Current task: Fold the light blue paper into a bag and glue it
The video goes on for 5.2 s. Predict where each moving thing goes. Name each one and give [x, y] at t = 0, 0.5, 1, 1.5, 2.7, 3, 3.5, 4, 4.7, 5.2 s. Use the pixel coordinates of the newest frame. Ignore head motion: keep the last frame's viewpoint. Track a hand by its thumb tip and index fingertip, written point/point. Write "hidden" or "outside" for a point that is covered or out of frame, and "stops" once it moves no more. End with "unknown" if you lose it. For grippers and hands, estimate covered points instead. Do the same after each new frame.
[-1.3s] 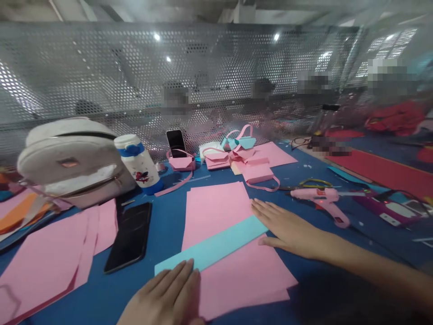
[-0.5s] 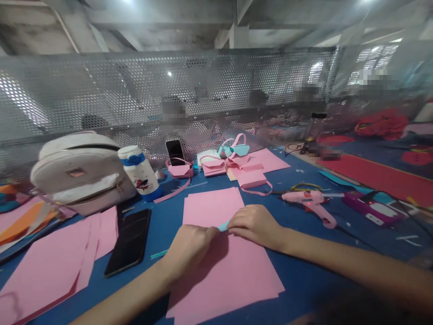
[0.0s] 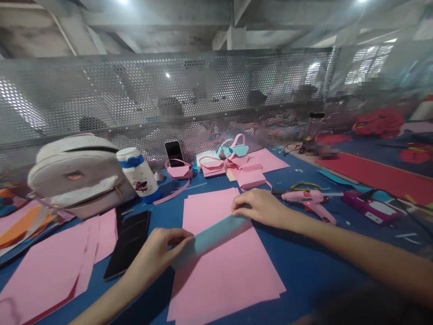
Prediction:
light blue paper sheet: [212, 237] [203, 245] [199, 239] [189, 227] [211, 227] [213, 221] [214, 219] [214, 219] [210, 228] [215, 231]
left hand: [193, 235]/[196, 245] [198, 239]/[198, 244] [196, 230]/[189, 244] [189, 218]/[184, 231] [208, 223]/[202, 240] [207, 224]/[200, 243] [207, 225]/[200, 243] [208, 223]/[200, 241] [207, 213]/[213, 224] [212, 220]/[212, 205]
right hand: [234, 213]/[233, 216] [224, 218]/[222, 221] [241, 202]/[241, 206] [234, 178]/[230, 179] [219, 206]/[223, 211] [226, 195]/[233, 204] [225, 192]/[233, 199] [234, 182]/[238, 192] [215, 216]/[214, 206] [220, 208]/[214, 199]

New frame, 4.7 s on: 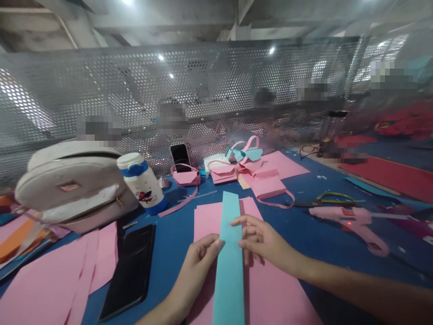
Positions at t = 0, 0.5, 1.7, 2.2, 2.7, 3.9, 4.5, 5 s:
light blue paper sheet: [230, 256] [238, 262] [233, 253] [234, 253] [231, 259] [214, 252] [212, 235] [216, 232]
left hand: [226, 238]/[233, 250] [234, 249]/[230, 223] [221, 243]/[210, 214] [243, 271]/[212, 218] [227, 249]/[218, 218] [195, 233]/[193, 235] [193, 218]/[190, 220] [193, 216]/[192, 217]
right hand: [236, 241]/[231, 224] [244, 233]/[232, 216] [244, 241]/[236, 224] [242, 247]/[228, 222] [237, 260]/[227, 243] [255, 243]/[248, 253] [259, 223]/[246, 235] [257, 212]/[243, 212]

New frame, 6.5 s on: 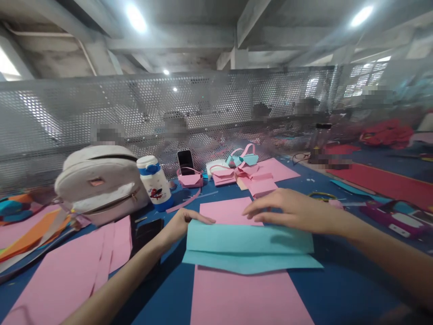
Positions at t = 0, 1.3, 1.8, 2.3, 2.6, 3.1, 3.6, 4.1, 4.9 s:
light blue paper sheet: [249, 246] [259, 236] [261, 237] [261, 249] [256, 243] [253, 240] stops
left hand: [211, 225]/[211, 227] [218, 234]/[218, 211] [218, 234]/[219, 206] [217, 219]/[225, 226] [218, 220]/[225, 230] [218, 222]/[223, 233] [218, 223]/[222, 235] [218, 222]/[221, 236] [218, 223]/[226, 230]
right hand: [253, 219]/[242, 218] [237, 229]/[228, 214] [236, 225]/[229, 214] [238, 224]/[229, 222] [241, 221]/[231, 219] stops

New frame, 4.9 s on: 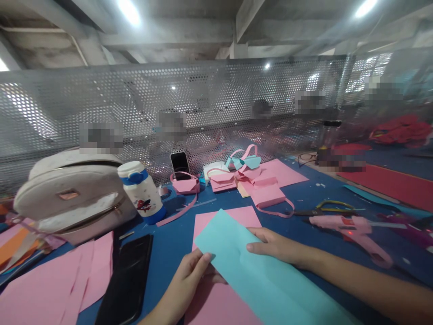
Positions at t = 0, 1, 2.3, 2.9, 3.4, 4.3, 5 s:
light blue paper sheet: [260, 275] [260, 275] [266, 286] [264, 286] [264, 285] [263, 287] [269, 299]
left hand: [214, 251]/[225, 257] [215, 250]/[222, 265] [207, 250]/[207, 224] stops
right hand: [246, 249]/[230, 239] [246, 249]/[231, 239] [248, 257]/[230, 244] [249, 263]/[228, 239] [249, 262]/[228, 238] [249, 263]/[228, 240] [241, 274]/[232, 248]

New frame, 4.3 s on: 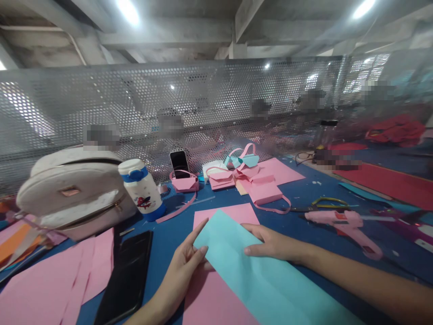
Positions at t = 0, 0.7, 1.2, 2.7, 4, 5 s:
light blue paper sheet: [259, 276] [265, 288] [263, 281] [250, 282] [248, 285] [246, 280]
right hand: [245, 254]/[226, 234] [238, 265]/[230, 242] [233, 257]/[227, 239] [229, 263]/[221, 234] [226, 268]/[222, 235] [223, 263]/[221, 236]

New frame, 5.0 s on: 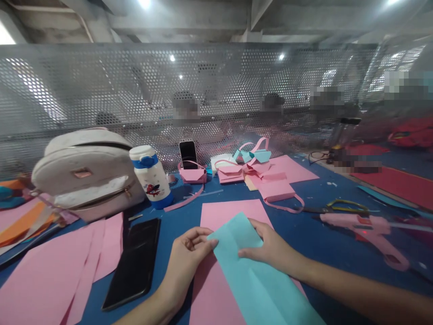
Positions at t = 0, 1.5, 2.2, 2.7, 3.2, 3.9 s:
light blue paper sheet: [258, 276] [257, 268] [256, 278] [257, 278] [245, 278] [244, 285]
left hand: [219, 238]/[214, 237] [216, 230]/[210, 243] [227, 241]/[220, 254] [229, 244]/[219, 257] [219, 232]/[206, 244] [219, 222]/[206, 233]
right hand: [235, 257]/[231, 229] [247, 210]/[251, 217] [243, 219]/[249, 227] [245, 214]/[249, 221] [238, 226]/[252, 233] [236, 276]/[215, 256]

